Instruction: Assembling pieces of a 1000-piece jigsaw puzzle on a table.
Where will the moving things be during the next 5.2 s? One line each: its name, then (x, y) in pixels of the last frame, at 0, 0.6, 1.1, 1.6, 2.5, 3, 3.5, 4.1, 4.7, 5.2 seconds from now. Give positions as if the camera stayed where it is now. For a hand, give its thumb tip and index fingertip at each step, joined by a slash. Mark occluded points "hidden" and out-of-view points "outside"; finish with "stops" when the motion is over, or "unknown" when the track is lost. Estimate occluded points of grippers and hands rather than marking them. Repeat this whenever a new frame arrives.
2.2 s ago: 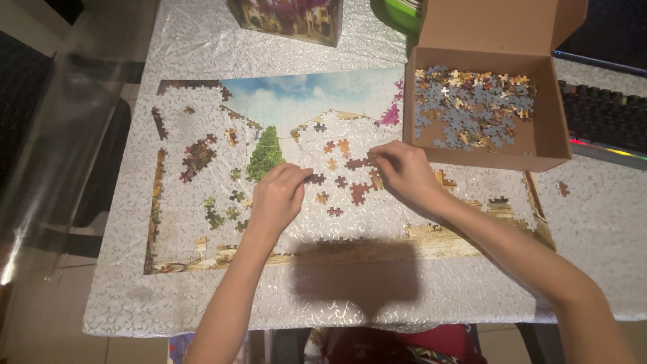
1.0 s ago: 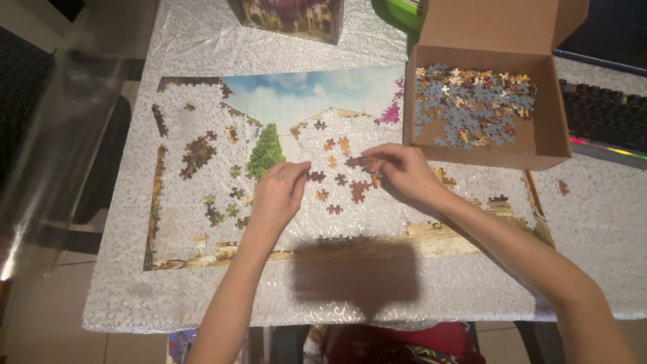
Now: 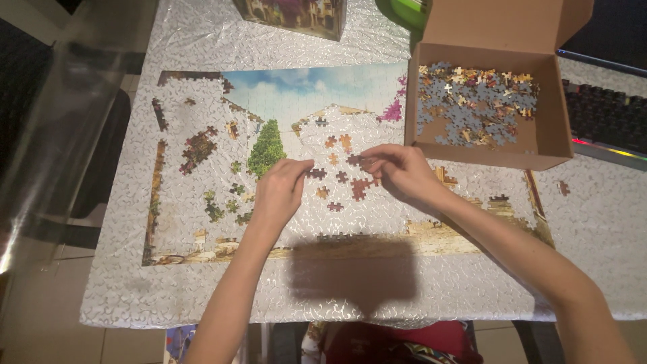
reddish-brown puzzle piece: (363, 159) (356, 165) (332, 185) (333, 184) (333, 181) (332, 183) (332, 183) (331, 184) (351, 153) (344, 185)
left hand: (301, 173)/(310, 164) (324, 199)/(319, 187) (323, 194)/(317, 181) (324, 194)/(317, 181) (324, 195)/(318, 182) (324, 195)/(317, 181) (324, 195)/(317, 182) (326, 195)/(316, 182) (302, 176)/(302, 169) (312, 177)/(308, 167)
right hand: (385, 168)/(362, 158) (364, 173)/(354, 164) (333, 186)/(334, 186) (331, 186)/(337, 185) (331, 184)/(327, 177) (331, 184)/(333, 186) (328, 186)/(338, 180) (327, 195)/(334, 184) (354, 155)/(352, 151) (345, 186)/(344, 188)

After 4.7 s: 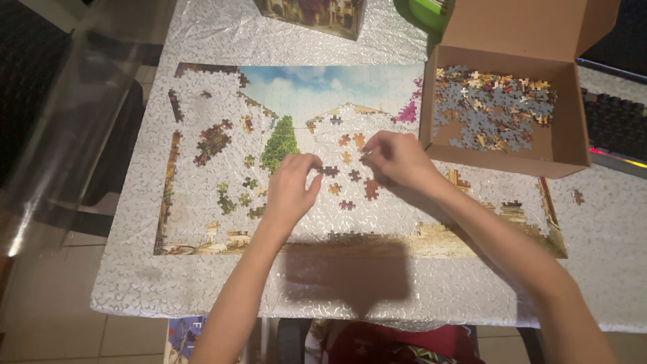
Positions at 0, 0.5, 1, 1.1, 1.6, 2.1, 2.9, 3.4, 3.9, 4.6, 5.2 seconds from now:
reddish-brown puzzle piece: (364, 155) (357, 185) (353, 191) stops
red and tan puzzle piece: hidden hidden hidden hidden hidden hidden hidden (517, 88) (435, 171) (392, 179) (391, 178)
left hand: (316, 174)/(317, 168) (326, 175)/(323, 166) (326, 174)/(324, 165) (325, 173)/(323, 165) (349, 165)/(346, 164) (457, 154)/(458, 137) (443, 151)/(448, 145) (443, 152)/(447, 146) (358, 153)/(361, 148) (364, 199)/(364, 177) (286, 157)/(298, 147)
right hand: (370, 156)/(367, 152) (360, 186)/(358, 188) (354, 191)/(357, 191) (353, 188)/(357, 187) (447, 201)/(440, 200) (549, 115)/(545, 106) (506, 95)/(507, 89) (513, 98)/(519, 92) (446, 166)/(438, 158) (406, 182)/(394, 173) (408, 182)/(397, 172)

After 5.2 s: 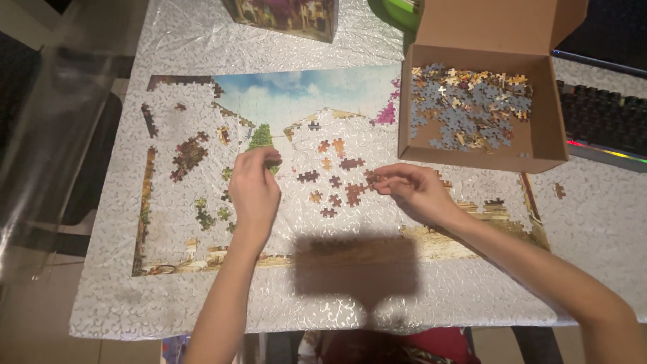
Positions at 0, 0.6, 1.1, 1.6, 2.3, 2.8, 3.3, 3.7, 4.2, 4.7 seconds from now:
red and tan puzzle piece: (373, 180) (374, 181) (373, 181) (374, 181) (378, 181) (377, 183) (374, 185) (372, 187) (374, 192) (372, 194)
left hand: (263, 165)/(275, 154) (301, 184)/(298, 168) (304, 181)/(303, 168) (307, 180)/(305, 168) (308, 173)/(308, 168) (325, 216)/(323, 202) (325, 219)/(325, 205) (326, 219)/(327, 204) (318, 192)/(316, 188) (309, 175)/(307, 173)
right hand: (390, 183)/(378, 174) (388, 185)/(378, 176) (387, 183)/(376, 176) (386, 183)/(375, 175) (388, 183)/(378, 176) (387, 184)/(376, 178) (385, 186)/(375, 178) (385, 191)/(372, 181) (380, 193)/(374, 188) (380, 193)/(374, 189)

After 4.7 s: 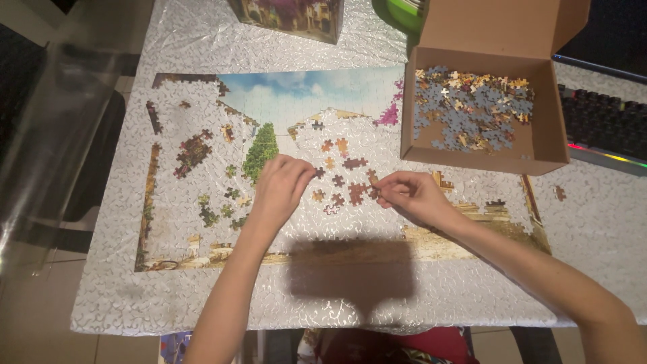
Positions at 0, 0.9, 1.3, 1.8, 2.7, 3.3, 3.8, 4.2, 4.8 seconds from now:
yellow-orange puzzle piece: hidden hidden hidden hidden hidden hidden hidden (480, 121) (490, 164)
left hand: (312, 173)/(310, 171) (307, 175)/(303, 179) (307, 175)/(305, 174) (324, 170)/(319, 168) (426, 147)/(432, 139) (410, 151)/(429, 140) (412, 151)/(429, 141) (420, 151)/(431, 140) (443, 153)/(447, 139)
right hand: (383, 193)/(377, 188) (380, 201)/(378, 198) (378, 202)/(380, 198) (409, 214)/(405, 213) (502, 139)/(502, 112) (502, 100)/(499, 95) (485, 141)/(478, 128) (483, 136)/(480, 124) (507, 174)/(490, 156)

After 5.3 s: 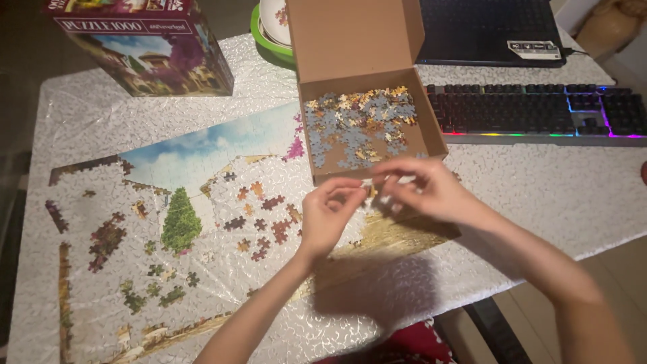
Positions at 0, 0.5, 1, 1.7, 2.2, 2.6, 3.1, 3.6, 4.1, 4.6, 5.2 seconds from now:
yellow-orange puzzle piece: (371, 189) (357, 186) (378, 202) (383, 202) (382, 204) (441, 191) (468, 195) (466, 195) (459, 198) stops
orange and cream puzzle piece: hidden hidden hidden hidden hidden hidden hidden hidden hidden (364, 122) (367, 106)
left hand: (362, 193)/(362, 184) (354, 193)/(352, 184) (368, 205)/(371, 198) (373, 209)/(376, 205) (372, 209)/(373, 207) (373, 209)/(374, 207) (375, 209)/(375, 208) (373, 206)/(373, 203) (343, 186)/(343, 173) (336, 185)/(337, 174) (354, 203)/(348, 188)
right hand: (388, 188)/(373, 176) (418, 186)/(408, 183) (381, 212)/(376, 194) (384, 212)/(380, 196) (386, 209)/(381, 195) (445, 197)/(444, 185) (470, 201)/(469, 190) (491, 212)/(468, 198) (436, 142)/(420, 138) (368, 127)/(370, 122) (373, 117)/(371, 112)

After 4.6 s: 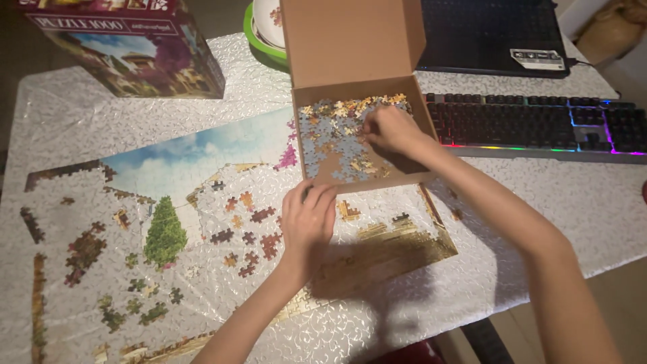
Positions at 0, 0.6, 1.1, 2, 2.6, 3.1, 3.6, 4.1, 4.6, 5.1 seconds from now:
orange and cream puzzle piece: (362, 132) (366, 118) (357, 215) (336, 221) stops
left hand: (332, 201)/(333, 189) (350, 218)/(344, 203) (347, 229)/(337, 202) (338, 244)/(336, 229) (332, 253)/(333, 226) (331, 250)/(334, 228) (330, 251)/(333, 227) (329, 246)/(335, 227) (331, 249)/(336, 229) (319, 231)/(328, 218)
right hand: (367, 138)/(369, 133) (372, 130)/(370, 124) (362, 211)/(360, 206) (344, 219)/(343, 215) (339, 224)/(338, 213) (341, 218)/(339, 213) (342, 220)/(336, 214) (343, 221)/(338, 214) (355, 233)/(340, 222) (363, 223)/(350, 217)

